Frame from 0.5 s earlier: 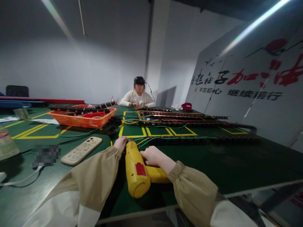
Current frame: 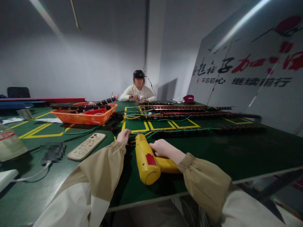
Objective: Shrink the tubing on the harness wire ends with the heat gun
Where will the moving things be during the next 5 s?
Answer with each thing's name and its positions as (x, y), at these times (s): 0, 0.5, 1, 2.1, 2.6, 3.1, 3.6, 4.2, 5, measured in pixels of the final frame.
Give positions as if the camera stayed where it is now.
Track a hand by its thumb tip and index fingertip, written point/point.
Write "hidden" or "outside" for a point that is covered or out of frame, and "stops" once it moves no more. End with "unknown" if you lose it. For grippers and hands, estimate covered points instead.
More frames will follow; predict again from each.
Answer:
yellow heat gun: (151, 161) (157, 158) (146, 160) (144, 159) (150, 158) (156, 156) (147, 160) (148, 160) (150, 159)
green and yellow harness wire ends: (132, 139) (136, 140) (136, 133) (138, 132) (135, 138) (137, 138) (134, 135) stops
right hand: (151, 154)/(151, 149) (158, 153)/(158, 147) (147, 153)/(148, 148) (147, 153)/(147, 148) (154, 152)/(154, 147) (158, 151)/(158, 146) (148, 154)/(148, 148) (151, 154)/(151, 148) (151, 154)/(151, 148)

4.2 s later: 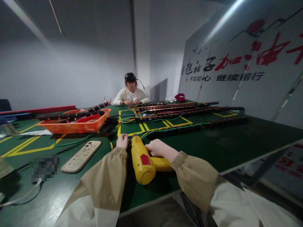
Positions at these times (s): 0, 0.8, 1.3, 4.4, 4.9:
green and yellow harness wire ends: (130, 139) (131, 140) (141, 138) hidden hidden

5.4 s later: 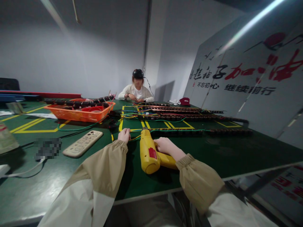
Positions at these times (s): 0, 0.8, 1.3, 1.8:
yellow heat gun: (153, 154) (148, 157) (141, 159) (143, 160)
green and yellow harness wire ends: (135, 137) (132, 136) (137, 135) (141, 135)
right hand: (154, 149)/(154, 144) (148, 151)/(148, 146) (142, 153)/(142, 147) (144, 153)/(144, 148)

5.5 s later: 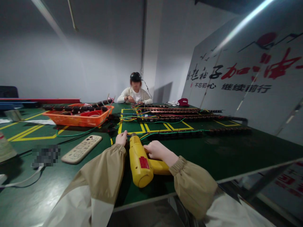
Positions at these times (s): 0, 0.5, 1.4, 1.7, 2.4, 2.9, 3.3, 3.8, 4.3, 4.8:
yellow heat gun: (144, 163) (154, 159) (154, 159) (154, 159) (139, 159) (151, 156) (150, 157) (138, 158) stops
green and yellow harness wire ends: (129, 137) (131, 138) (135, 139) (134, 139) (142, 136) (133, 139) (133, 139) (142, 135) stops
right hand: (146, 156)/(145, 150) (155, 153)/(154, 147) (154, 153)/(154, 147) (154, 153)/(154, 147) (142, 153)/(143, 147) (153, 151)/(153, 145) (151, 151)/(151, 146) (141, 151)/(141, 145) stops

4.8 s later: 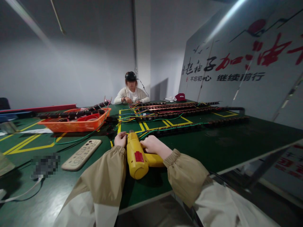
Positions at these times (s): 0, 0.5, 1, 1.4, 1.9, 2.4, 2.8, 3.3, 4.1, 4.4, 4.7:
yellow heat gun: (140, 157) (140, 156) (140, 157) (134, 155) (142, 155) (150, 154) (136, 156) (139, 155) (150, 154) (136, 155) (136, 155)
green and yellow harness wire ends: (141, 135) (141, 134) (142, 135) (138, 134) (128, 136) (131, 139) (141, 134) (128, 138) (131, 140) (140, 134) (141, 134)
left hand: (125, 136)/(127, 132) (124, 134)/(126, 133) (125, 133)/(127, 133) (124, 131)/(125, 129) stops
right hand: (143, 150)/(142, 145) (142, 150)/(142, 145) (143, 151)/(142, 145) (139, 149)/(139, 144) (147, 148)/(146, 143) (153, 148)/(153, 143) (140, 148)/(140, 143) (144, 149)/(144, 144) (152, 148)/(152, 142) (141, 148)/(140, 142) (141, 149)/(140, 143)

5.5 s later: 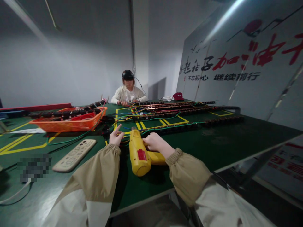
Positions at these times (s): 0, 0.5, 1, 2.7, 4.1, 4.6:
yellow heat gun: (143, 154) (132, 156) (146, 153) (146, 154) (133, 156) (143, 154)
green and yellow harness wire ends: (125, 141) (136, 134) (127, 142) hidden (137, 134) hidden
right hand: (145, 148)/(144, 142) (136, 149)/(136, 143) (149, 147)/(148, 142) (149, 148)/(149, 143) (136, 149)/(136, 143) (146, 148)/(146, 143)

